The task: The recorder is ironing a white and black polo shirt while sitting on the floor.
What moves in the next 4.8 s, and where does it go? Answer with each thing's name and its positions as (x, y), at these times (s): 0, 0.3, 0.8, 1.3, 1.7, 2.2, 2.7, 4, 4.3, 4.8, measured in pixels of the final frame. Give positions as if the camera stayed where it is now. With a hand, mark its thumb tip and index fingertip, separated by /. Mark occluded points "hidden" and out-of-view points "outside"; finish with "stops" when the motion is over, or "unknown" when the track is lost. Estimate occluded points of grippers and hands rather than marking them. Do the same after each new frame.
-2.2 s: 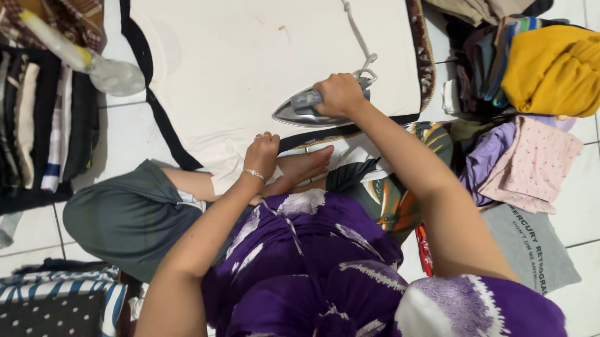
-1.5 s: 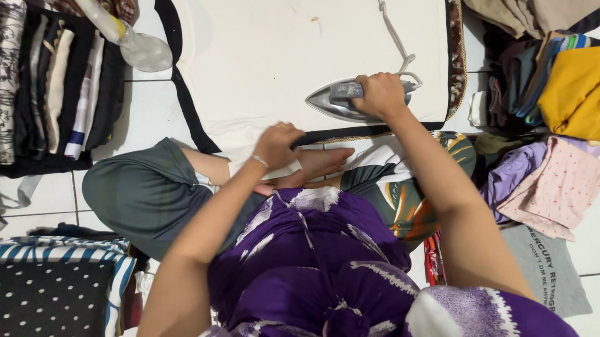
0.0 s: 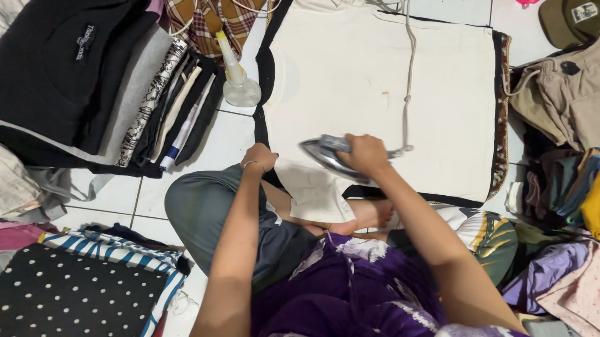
grey corded clothes iron: (342, 156) (335, 152) (289, 139) (449, 113) (392, 109) (410, 66) (359, 116) (452, 104) (479, 105) (427, 152)
white short-sleeved shirt: (375, 103) (375, 103) (371, 104) (363, 99) stops
left hand: (278, 154)/(268, 157) (278, 160)/(267, 161) (275, 163)/(264, 164) (290, 112)/(285, 87) (285, 93)/(276, 70) (284, 94)/(273, 70) (283, 97)/(277, 73) (285, 97)/(279, 73) (286, 96)/(280, 71) (308, 109)/(299, 83)
right hand: (337, 152)/(345, 144) (332, 145)/(340, 138) (287, 137)/(293, 127) (457, 100)/(470, 99) (394, 102)/(404, 101) (423, 55)/(433, 53) (364, 109)/(372, 110) (469, 95)/(480, 92) (493, 95)/(506, 92) (432, 154)/(431, 142)

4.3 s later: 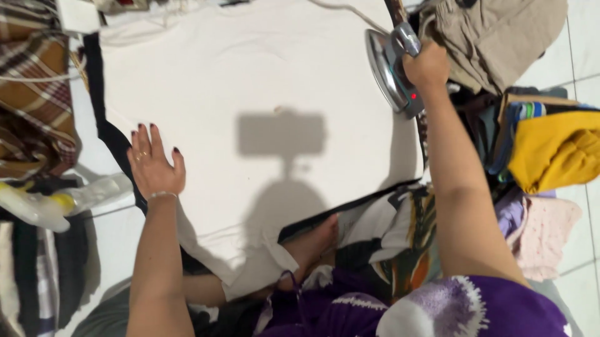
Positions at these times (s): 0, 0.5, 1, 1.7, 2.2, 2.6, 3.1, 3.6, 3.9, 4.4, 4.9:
grey corded clothes iron: (397, 70) (358, 153) (332, 154) (352, 136) (352, 137) (270, 175) (224, 200) (360, 100) (322, 111) (292, 43) (254, 32)
left hand: (174, 152)/(151, 126) (208, 158)/(182, 134) (229, 185)/(214, 158) (233, 182)/(216, 157) (234, 183)/(219, 157) (189, 188)/(165, 162) (162, 211)/(140, 186) (195, 196)/(168, 176) (192, 159)/(166, 134) (185, 155)/(161, 132) (185, 155)/(163, 131)
right hand: (408, 55)/(420, 46) (365, 155)/(360, 140) (332, 151)/(335, 136) (359, 127)/(363, 118) (359, 132)/(361, 120) (271, 176)/(266, 160) (221, 200)/(219, 186) (366, 92)/(372, 83) (330, 105)/(328, 94) (289, 32)/(295, 25) (257, 16)/(263, 13)

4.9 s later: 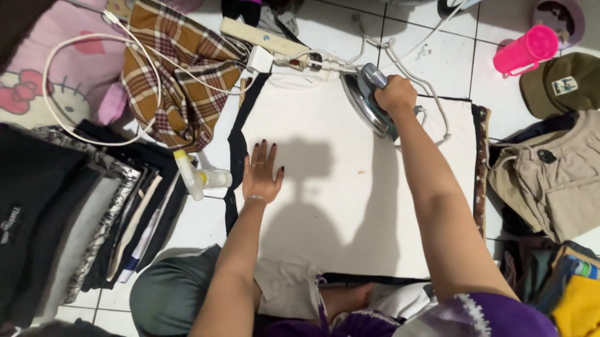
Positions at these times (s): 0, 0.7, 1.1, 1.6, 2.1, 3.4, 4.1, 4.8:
grey corded clothes iron: (372, 100) (310, 102) (297, 94) (304, 105) (408, 112) (474, 185) (478, 175) (480, 171)
white short-sleeved shirt: (352, 180) (352, 180) (352, 180) (352, 180) (352, 180) (352, 180) (352, 180) (366, 167)
left hand: (281, 169)/(273, 145) (285, 166)/(274, 141) (284, 165)/(274, 140) (284, 163)/(273, 138) (279, 168)/(269, 141) (286, 197)/(277, 171) (257, 217)/(248, 201) (255, 205)/(246, 203)
right hand: (381, 91)/(385, 90) (318, 105)/(320, 98) (309, 85)/(314, 80) (316, 94)/(321, 89) (416, 101)/(423, 102) (470, 179)/(481, 154) (432, 156)/(431, 134) (337, 233)/(327, 219)

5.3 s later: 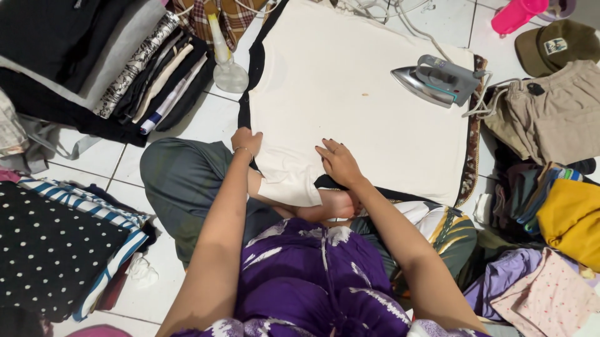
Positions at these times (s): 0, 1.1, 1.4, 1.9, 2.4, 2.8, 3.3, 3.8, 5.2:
white short-sleeved shirt: (356, 103) (365, 105) (369, 109) (361, 100) (366, 108) (367, 101) (359, 91) (361, 90) (360, 85)
left hand: (260, 133)/(252, 139) (285, 147)/(289, 144) (286, 136)/(293, 138) (279, 136)/(284, 132) (290, 78)/(299, 65) (300, 51)/(297, 40) (250, 99)/(252, 95) (252, 103)/(252, 101) (252, 103)/(249, 99)
right hand: (324, 158)/(316, 147) (325, 169)/(328, 147) (353, 171)/(352, 152) (458, 183)/(457, 176) (485, 148)/(482, 146) (478, 136)/(483, 130) (466, 148)/(473, 152) (467, 155)/(470, 149) (448, 156)/(465, 148)

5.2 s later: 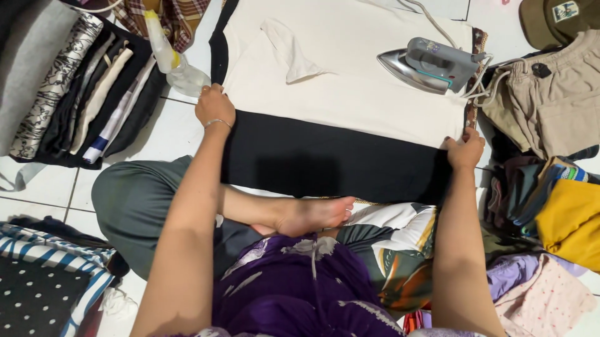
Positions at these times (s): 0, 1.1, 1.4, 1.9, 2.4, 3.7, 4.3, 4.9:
clear spray bottle with yellow nozzle: (176, 64) (176, 64) (176, 64) (176, 64) (167, 70) (219, 126) (372, 105) (212, 123)
left hand: (221, 94)/(219, 89) (263, 116)/(255, 88) (293, 128)/(283, 100) (261, 122)/(245, 97) (185, 63)/(138, 41) (271, 101)/(257, 102) (423, 98)/(403, 95) (277, 98)/(266, 96)
right hand: (445, 139)/(465, 130) (443, 130)/(471, 120) (370, 128)/(386, 103) (458, 137)/(482, 134) (448, 135)/(479, 120) (409, 140)/(410, 136) (426, 131)/(432, 124) (381, 136)/(390, 129)

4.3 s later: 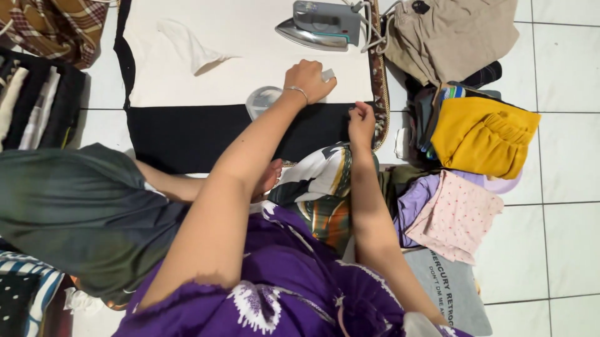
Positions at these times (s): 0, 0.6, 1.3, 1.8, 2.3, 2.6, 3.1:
grey corded clothes iron: (319, 26) (319, 26) (319, 26) (319, 26) (323, 60) (278, 69) (197, 124)
clear spray bottle with yellow nozzle: (281, 95) (109, 144) outside (6, 145) stops
left hand: (333, 80)/(317, 80) (185, 107)/(177, 106) (92, 125)/(14, 99) (175, 165)/(163, 154) (208, 142)/(196, 125) (197, 144)/(180, 127) (177, 133)/(152, 118)
right hand: (351, 109)/(356, 102) (313, 122)/(320, 114) (245, 153)/(254, 135) (316, 86)/(330, 63) (350, 52)/(350, 34) (315, 71)/(307, 47) (238, 120)/(237, 103)

